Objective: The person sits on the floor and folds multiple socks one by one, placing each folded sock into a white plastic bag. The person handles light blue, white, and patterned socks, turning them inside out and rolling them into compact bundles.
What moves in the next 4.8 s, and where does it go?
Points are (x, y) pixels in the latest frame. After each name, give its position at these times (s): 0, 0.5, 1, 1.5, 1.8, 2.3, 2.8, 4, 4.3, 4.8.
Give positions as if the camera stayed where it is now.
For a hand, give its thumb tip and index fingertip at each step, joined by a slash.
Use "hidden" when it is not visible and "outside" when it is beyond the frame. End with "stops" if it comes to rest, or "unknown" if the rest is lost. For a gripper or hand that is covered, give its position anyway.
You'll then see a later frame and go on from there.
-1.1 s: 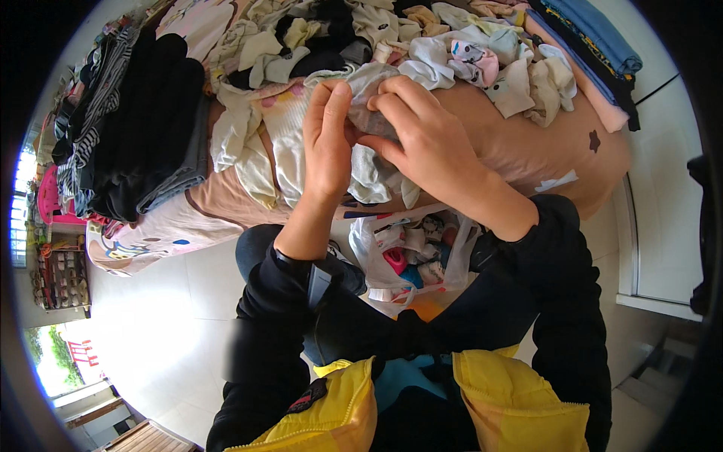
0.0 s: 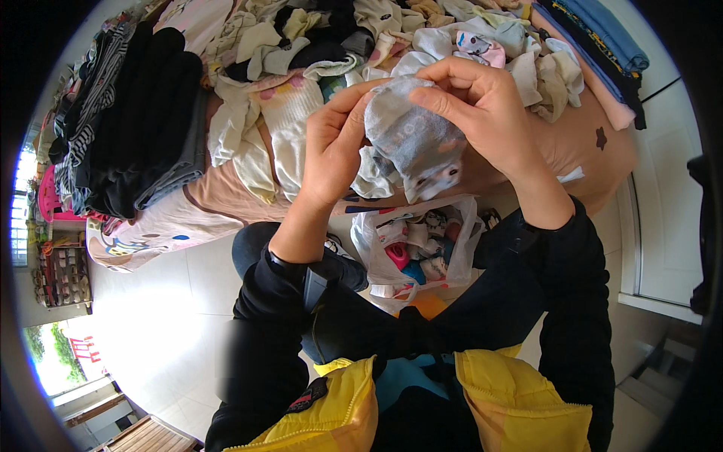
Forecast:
light blue patterned sock: (413, 136) (416, 134) (414, 133) (378, 93) (421, 79) (390, 102) (400, 114) (413, 126) (414, 141) (460, 89)
left hand: (368, 94)/(387, 82) (387, 105)/(390, 85) (399, 114)/(397, 100) (310, 82)/(305, 80) (369, 103)/(340, 76) (405, 131)/(385, 83) (414, 142)/(402, 98) (378, 115)/(395, 101) (387, 121)/(398, 108) (431, 146)/(427, 120)
right hand: (413, 97)/(409, 93) (414, 95)/(413, 85) (413, 103)/(410, 80) (438, 113)/(419, 84) (482, 48)/(470, 28) (436, 95)/(414, 54) (423, 99)/(424, 65) (423, 98)/(427, 91) (412, 118)/(419, 90) (473, 39)/(479, 26)

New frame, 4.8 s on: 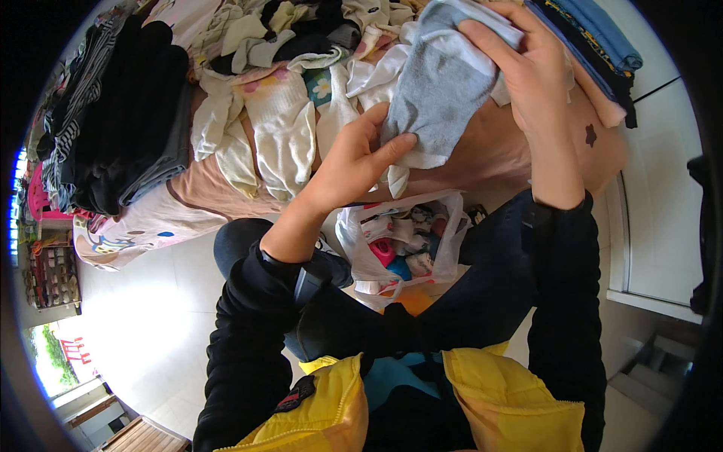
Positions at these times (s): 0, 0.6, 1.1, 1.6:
light blue patterned sock: (446, 81) (415, 83) (416, 86) (418, 80)
left hand: (416, 138)/(413, 113) (387, 120)/(409, 132) (385, 123)/(389, 130) (401, 144)/(409, 127)
right hand: (461, 31)/(468, 19) (427, 128)/(430, 105) (432, 137)/(425, 121) (434, 129)/(430, 119)

